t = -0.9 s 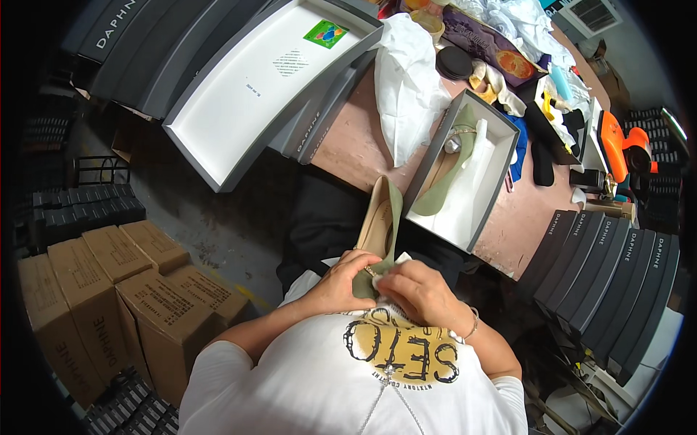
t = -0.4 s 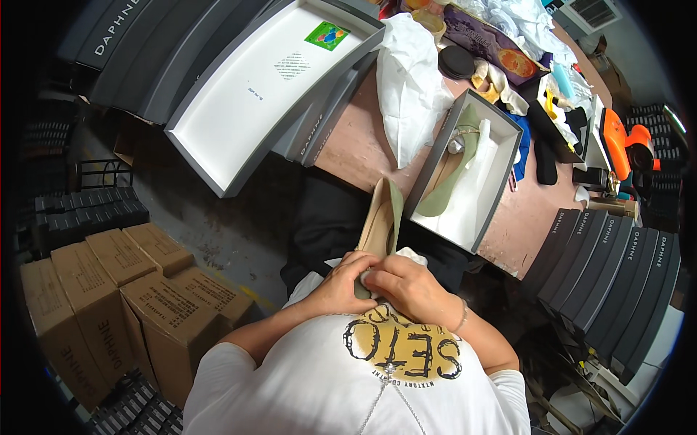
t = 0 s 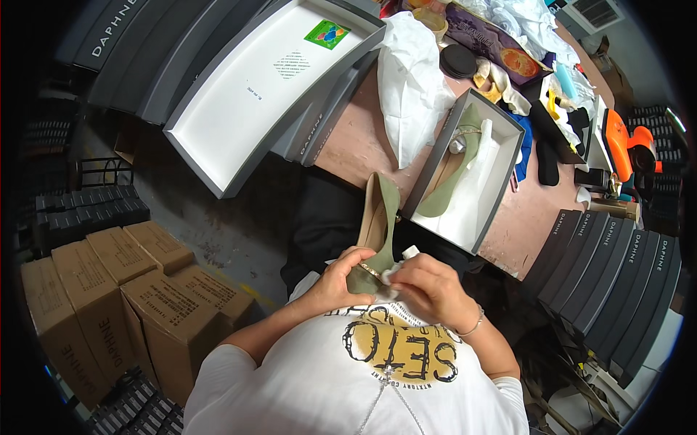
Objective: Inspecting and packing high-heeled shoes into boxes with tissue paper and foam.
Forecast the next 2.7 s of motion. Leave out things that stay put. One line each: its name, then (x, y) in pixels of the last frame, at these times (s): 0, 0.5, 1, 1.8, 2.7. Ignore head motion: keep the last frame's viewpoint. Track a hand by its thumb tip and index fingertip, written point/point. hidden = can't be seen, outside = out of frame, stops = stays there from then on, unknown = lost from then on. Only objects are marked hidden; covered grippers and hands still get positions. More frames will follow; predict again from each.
small white wiping cloth: (394, 274) (387, 264) (397, 266) stops
right hand: (397, 290)/(393, 280) (380, 297)/(374, 282) (388, 303)/(380, 290) stops

